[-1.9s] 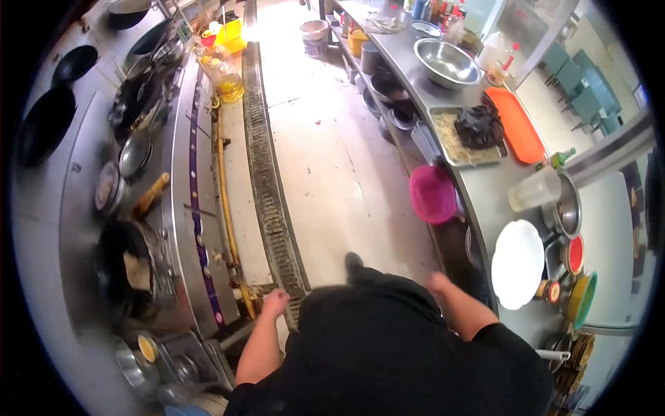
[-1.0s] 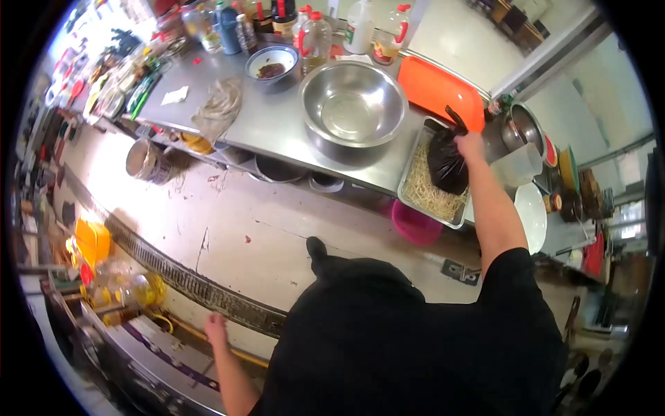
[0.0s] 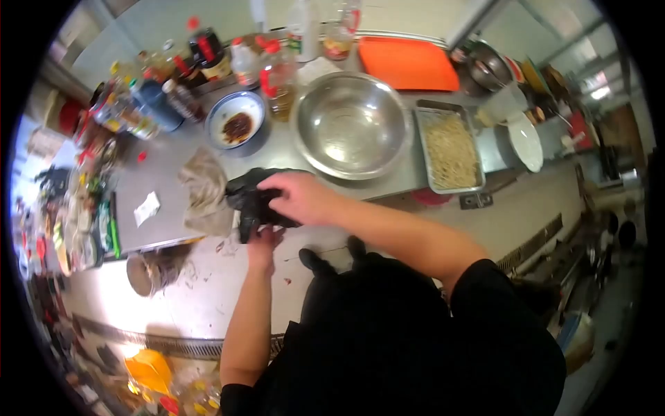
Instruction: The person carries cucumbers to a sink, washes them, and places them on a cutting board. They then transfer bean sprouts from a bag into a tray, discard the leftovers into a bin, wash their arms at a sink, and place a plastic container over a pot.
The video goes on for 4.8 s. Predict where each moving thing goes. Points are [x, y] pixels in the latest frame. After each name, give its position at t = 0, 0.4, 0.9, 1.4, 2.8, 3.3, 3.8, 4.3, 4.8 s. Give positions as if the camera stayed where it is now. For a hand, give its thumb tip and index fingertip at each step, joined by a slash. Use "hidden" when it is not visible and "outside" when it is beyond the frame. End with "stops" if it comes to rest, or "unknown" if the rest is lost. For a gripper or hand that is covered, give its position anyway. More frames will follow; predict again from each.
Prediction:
rectangular steel tray: [449, 148] [449, 148] [460, 148] [431, 188] [142, 322] [98, 363] [69, 342] [57, 333] hidden
pile of bean sprouts: [451, 152] [451, 152] [465, 153] [437, 189] [131, 329] [92, 366] [64, 346] hidden hidden
left hand: [272, 227]/[267, 219] [275, 262]/[267, 258] [306, 290]/[304, 290] [285, 300]/[285, 296] [152, 376]/[152, 366] [121, 392]/[118, 384] [82, 364]/[80, 359] [66, 350]/[66, 348] unknown
right hand: [277, 204]/[266, 185] [443, 191]/[436, 193] [488, 189]/[484, 178] [475, 216]/[464, 201] [133, 287]/[136, 282] [74, 337]/[69, 328] [69, 346]/[67, 348] unknown

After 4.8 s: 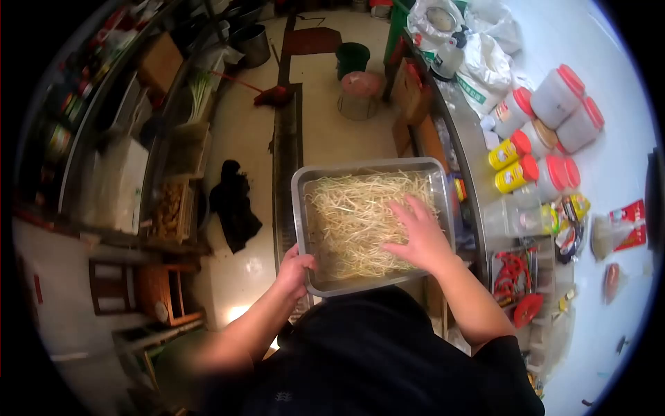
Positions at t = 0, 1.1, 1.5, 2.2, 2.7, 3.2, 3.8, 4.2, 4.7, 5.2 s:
rectangular steel tray: [371, 225] [333, 1] outside outside outside outside outside outside outside outside
pile of bean sprouts: [368, 222] outside outside outside outside outside outside outside hidden hidden
left hand: [316, 264]/[318, 244] [309, 3]/[312, 5] outside outside outside outside outside outside outside outside
right hand: [392, 246]/[394, 203] outside outside outside outside outside/[426, 0] outside [414, 6]/[416, 8] outside outside

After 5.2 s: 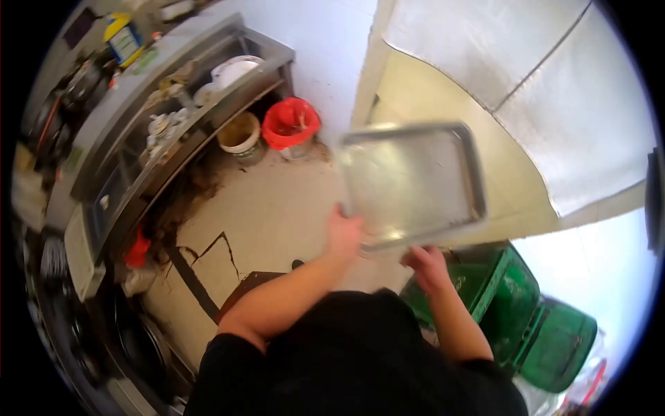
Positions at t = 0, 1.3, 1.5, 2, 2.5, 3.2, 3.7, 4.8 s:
rectangular steel tray: [410, 185] [163, 49] [167, 39] [163, 40] [153, 55] [216, 63] [219, 66] [194, 46]
left hand: [359, 221]/[348, 205] [146, 84]/[141, 83] [138, 76]/[138, 79] [127, 77]/[129, 77] [134, 90]/[132, 95] [160, 177]/[165, 180] [162, 234]/[166, 234] [170, 62]/[172, 58]
right hand: [414, 248]/[410, 245] [177, 64]/[176, 66] [170, 51]/[170, 51] [157, 48]/[157, 52] [155, 58]/[157, 65] [224, 75]/[222, 77] [225, 72]/[227, 74] [173, 53]/[171, 58]

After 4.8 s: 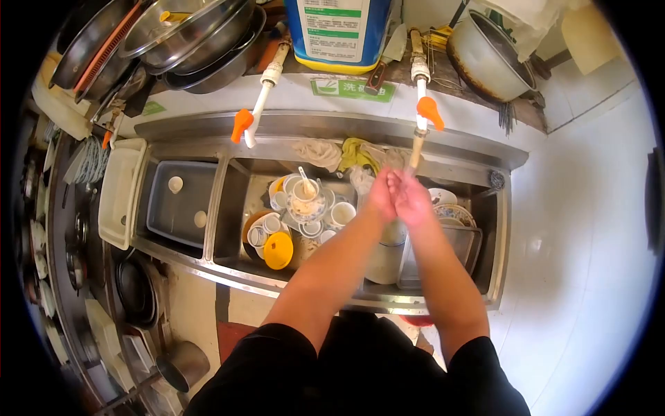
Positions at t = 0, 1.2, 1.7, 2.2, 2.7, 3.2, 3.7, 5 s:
left hand: [390, 170]/[399, 174] [392, 181]/[387, 180] [400, 177]/[396, 176] [415, 184]/[408, 175] [445, 242]/[451, 227] [462, 278]/[475, 264] [409, 185]/[417, 192] [458, 225]/[449, 229]
right hand: [409, 169]/[398, 171] [354, 197]/[347, 194] [384, 171]/[381, 170] [396, 164]/[389, 161] [382, 166]/[380, 169] [403, 173]/[400, 174] [403, 184]/[400, 189] [369, 179]/[369, 182]

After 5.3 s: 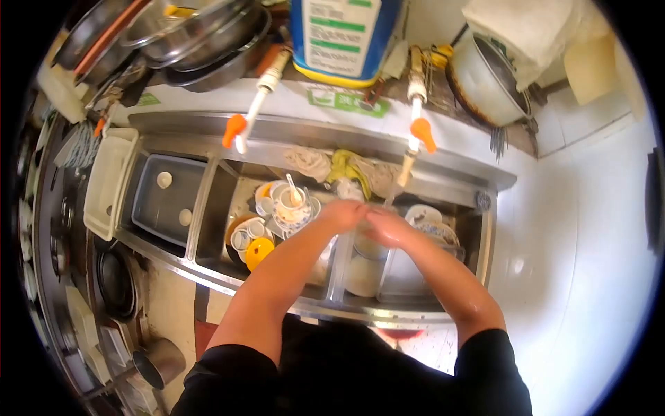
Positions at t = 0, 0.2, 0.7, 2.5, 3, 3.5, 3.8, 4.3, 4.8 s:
left hand: [363, 213]/[359, 213] [285, 242]/[283, 243] [203, 349]/[204, 349] [206, 380]/[209, 378] [225, 390]/[226, 389] [212, 384]/[214, 381] [215, 384]/[216, 382] [208, 383]/[208, 381] [209, 382]/[210, 381]
right hand: [369, 227]/[366, 218] [420, 196]/[422, 185] [417, 140]/[413, 134] [170, 246]/[171, 239] [90, 361]/[90, 360] unknown

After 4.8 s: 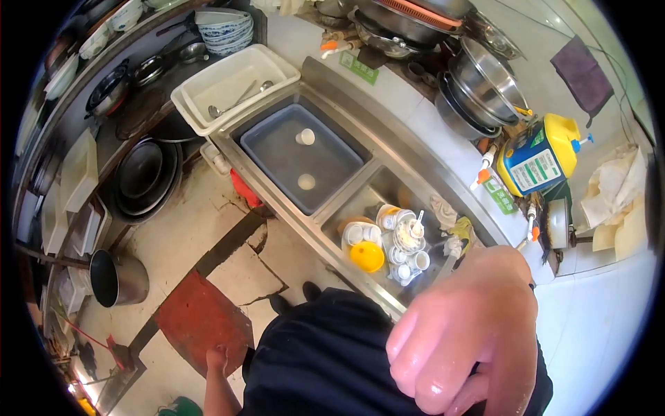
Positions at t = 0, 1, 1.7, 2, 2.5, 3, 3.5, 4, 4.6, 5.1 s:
left hand: [224, 348]/[223, 347] [234, 351]/[231, 351] [239, 394]/[242, 398] [183, 392]/[185, 395] [181, 406]/[186, 410] [164, 413]/[168, 414] outside unknown
right hand: outside/[487, 381] [375, 278]/[368, 272] [255, 275]/[256, 269] [193, 281]/[197, 279] [143, 276]/[145, 272] [70, 345]/[71, 345] [85, 350]/[85, 347] unknown

